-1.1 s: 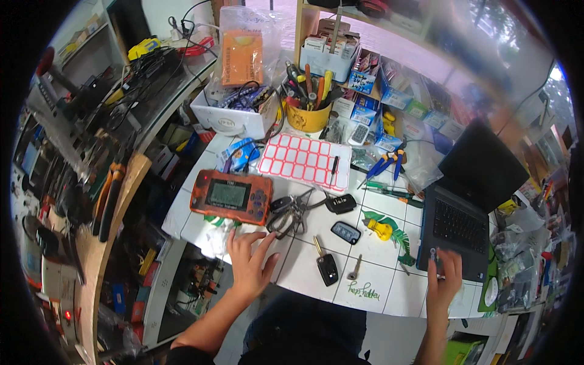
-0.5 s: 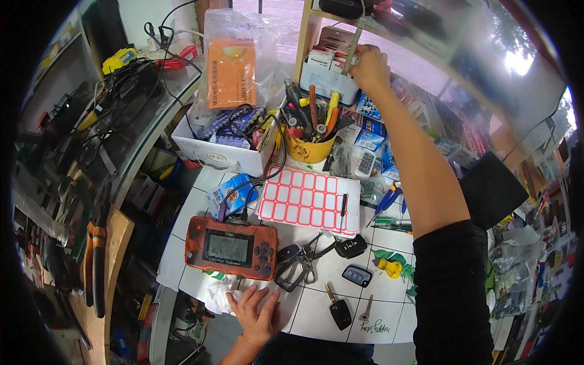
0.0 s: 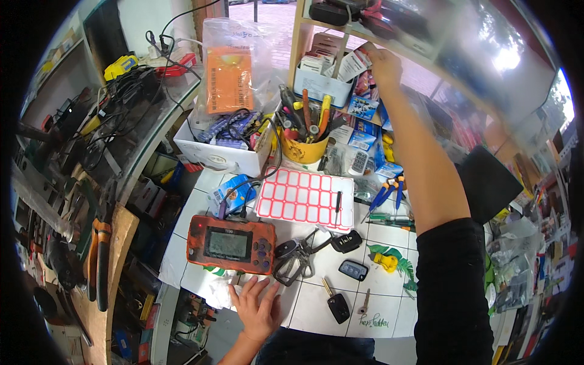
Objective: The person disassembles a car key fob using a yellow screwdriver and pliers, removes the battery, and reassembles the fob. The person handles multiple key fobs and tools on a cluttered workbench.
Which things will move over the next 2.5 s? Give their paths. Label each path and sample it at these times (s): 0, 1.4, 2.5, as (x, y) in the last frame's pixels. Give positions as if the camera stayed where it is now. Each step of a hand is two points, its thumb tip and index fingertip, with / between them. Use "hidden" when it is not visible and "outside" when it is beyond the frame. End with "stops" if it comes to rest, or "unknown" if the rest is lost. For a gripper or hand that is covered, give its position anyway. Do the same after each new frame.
white Panasonic battery box: (353, 65) (441, 291) (332, 58)
red coin battery blister pack: hidden (460, 264) (475, 235)
left hand: (276, 298)/(276, 285) (406, 284)/(422, 253) (325, 70)/(324, 48)
right hand: (367, 52)/(371, 53) (475, 268)/(480, 252) (495, 239)/(492, 239)

